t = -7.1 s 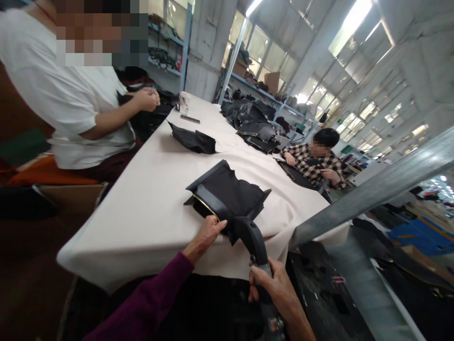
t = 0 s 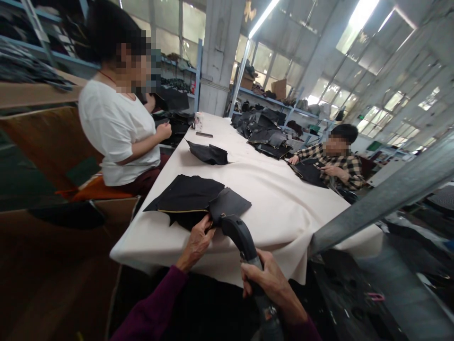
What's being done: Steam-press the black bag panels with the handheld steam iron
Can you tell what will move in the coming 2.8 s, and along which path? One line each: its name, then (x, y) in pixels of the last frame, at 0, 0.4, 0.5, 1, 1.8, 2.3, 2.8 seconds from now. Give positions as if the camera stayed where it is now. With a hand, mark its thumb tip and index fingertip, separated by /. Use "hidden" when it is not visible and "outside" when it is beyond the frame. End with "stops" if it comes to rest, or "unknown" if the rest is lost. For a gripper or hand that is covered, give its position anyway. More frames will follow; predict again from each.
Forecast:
black handheld steam iron: (247, 248) (259, 234) (253, 240) (258, 226) (261, 257) (247, 263) (282, 253)
black bag panel with gold zipper: (196, 202) (194, 201) (194, 200) (192, 201) (191, 205) (199, 204) (187, 205)
left hand: (217, 226)/(218, 216) (215, 224)/(215, 212) (214, 224)/(216, 213) (215, 237)/(224, 228) (216, 223)/(218, 223) (223, 232)/(227, 230) (207, 214)/(209, 214)
right hand: (241, 266)/(243, 269) (254, 251)/(253, 255) (247, 257)/(249, 260) (252, 245)/(252, 248) (255, 288)/(257, 295) (242, 294)/(244, 296) (273, 269)/(275, 276)

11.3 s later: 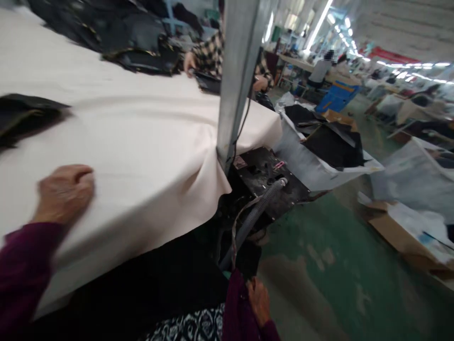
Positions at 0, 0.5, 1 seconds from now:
left hand: (94, 173)/(101, 175) (61, 203)/(65, 200) outside
right hand: (251, 283)/(250, 281) (159, 278)/(164, 267) unknown

